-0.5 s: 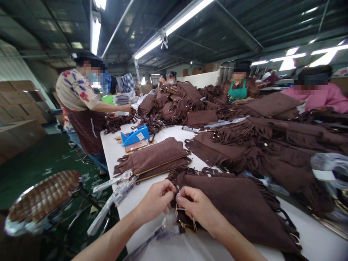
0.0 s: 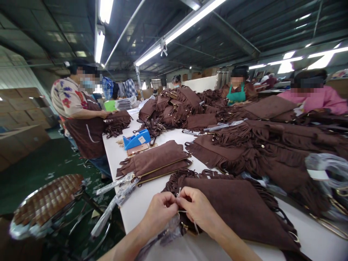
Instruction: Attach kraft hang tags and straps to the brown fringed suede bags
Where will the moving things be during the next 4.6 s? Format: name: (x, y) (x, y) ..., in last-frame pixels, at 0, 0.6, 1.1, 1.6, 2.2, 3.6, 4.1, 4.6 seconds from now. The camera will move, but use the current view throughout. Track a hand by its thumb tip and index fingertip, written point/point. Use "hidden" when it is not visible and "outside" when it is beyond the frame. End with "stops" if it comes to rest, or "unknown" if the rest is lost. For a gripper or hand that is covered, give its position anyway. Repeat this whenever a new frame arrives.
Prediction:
brown fringed suede bag: (231, 209) (231, 209) (231, 209) (231, 209) (231, 209) hidden (144, 159) (144, 156)
kraft hang tag with string: (188, 221) (181, 213) (177, 207) (173, 201) (175, 199) hidden hidden hidden
left hand: (173, 207)/(175, 211) (173, 200)/(174, 204) (169, 202)/(170, 208) (165, 194)/(164, 195) (169, 197)/(171, 187) unknown
right hand: (177, 199)/(181, 204) (178, 197)/(176, 202) (180, 196)/(179, 204) (184, 190)/(182, 190) (177, 197)/(178, 198) unknown

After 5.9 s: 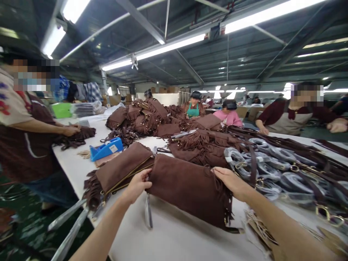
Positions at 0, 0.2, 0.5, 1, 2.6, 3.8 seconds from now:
brown fringed suede bag: (189, 188) (191, 184) (183, 203) (182, 201) (181, 177) (181, 177)
left hand: (151, 186)/(156, 171) (151, 176)/(155, 163) (148, 189)/(152, 181) (151, 193)/(148, 188) outside unknown
right hand: (209, 172)/(208, 176) (209, 169)/(209, 176) (204, 189)/(202, 192) (140, 210)/(144, 213) unknown

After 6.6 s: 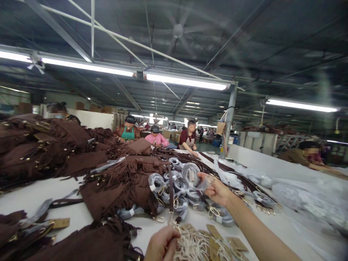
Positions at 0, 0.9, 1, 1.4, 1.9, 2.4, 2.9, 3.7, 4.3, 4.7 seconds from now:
brown fringed suede bag: (95, 244) (95, 244) (95, 244) (95, 244) (95, 244) (95, 244) (95, 244) (95, 244) (95, 244) outside
coiled plastic-wrapped strap with gold clasps: (193, 176) outside outside outside outside outside outside outside outside outside
left hand: (176, 241)/(181, 244) outside outside outside outside outside outside outside (116, 235)/(113, 255) outside
right hand: (199, 175)/(196, 178) outside (110, 255)/outside outside (117, 237)/(109, 249) outside outside outside (117, 251)/(112, 255) outside

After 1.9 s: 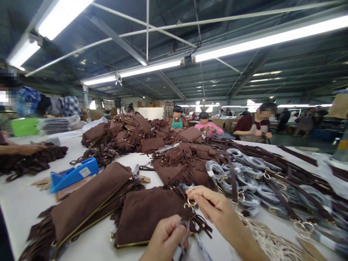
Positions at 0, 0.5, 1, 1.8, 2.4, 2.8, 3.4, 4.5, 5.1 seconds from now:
brown fringed suede bag: (151, 214) (151, 214) (151, 214) (151, 214) (151, 214) (161, 216) (160, 215) (161, 211) (165, 210)
coiled plastic-wrapped strap with gold clasps: (184, 233) (176, 217) (181, 216) (188, 229) outside outside outside outside outside
left hand: (187, 225)/(186, 242) (174, 212)/(179, 229) (178, 220)/(184, 223) (187, 225)/(195, 217) (194, 192)/(194, 203) (137, 232)/(147, 224) (135, 217)/(134, 227) (143, 214)/(150, 206) (137, 205)/(146, 203)
right hand: (194, 194)/(188, 200) (201, 212)/(201, 232) (194, 211)/(200, 228) (194, 216)/(197, 234) (195, 202)/(191, 204) (217, 219)/(220, 222) (164, 245)/(164, 257) (171, 225)/(172, 233) (153, 229)/(155, 232)

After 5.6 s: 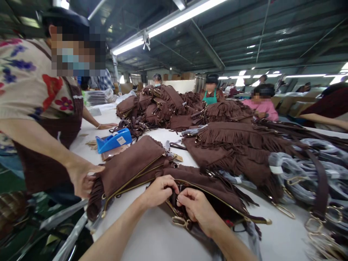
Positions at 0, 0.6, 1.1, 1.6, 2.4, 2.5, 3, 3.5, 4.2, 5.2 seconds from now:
brown fringed suede bag: (202, 192) (205, 193) (208, 194) (213, 199) (212, 198) (211, 198) (210, 198) (205, 198) (209, 202) (196, 199)
coiled plastic-wrapped strap with gold clasps: (204, 238) (207, 246) (210, 244) outside outside outside outside outside (232, 258) hidden
left hand: (169, 193)/(179, 196) (176, 193)/(181, 192) (182, 195)/(185, 198) (196, 204)/(198, 214) (198, 212)/(199, 225) (198, 213)/(198, 226) (197, 217)/(197, 230) (197, 217)/(197, 231) (196, 203)/(198, 209) (169, 206)/(187, 209)
right hand: (177, 196)/(181, 203) (181, 210)/(186, 214) (180, 197)/(185, 205) (207, 211)/(203, 206) (209, 213)/(207, 221) (207, 214)/(205, 222) (203, 222)/(205, 236) (200, 220)/(205, 237) outside (252, 232)/(234, 225)

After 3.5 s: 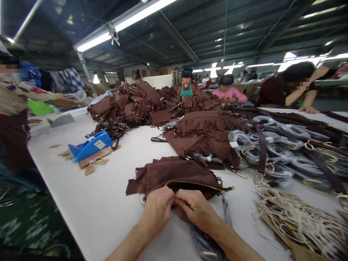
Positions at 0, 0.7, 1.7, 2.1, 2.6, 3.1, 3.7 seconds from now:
brown fringed suede bag: (177, 179) (179, 179) (170, 182) (170, 178) (174, 181) (173, 185) (179, 187)
coiled plastic-wrapped strap with gold clasps: (207, 239) (205, 222) hidden hidden hidden hidden hidden
left hand: (173, 197)/(173, 208) (171, 186)/(174, 191) (150, 195)/(167, 194) (228, 226)/(221, 214) (230, 216)/(223, 196) (207, 226)/(205, 223) (124, 201)/(128, 195)
right hand: (176, 199)/(180, 211) (209, 244)/(208, 235) (215, 196)/(204, 195) (222, 199)/(217, 202) (224, 197)/(223, 204) (214, 218)/(215, 224) (229, 209)/(228, 215)

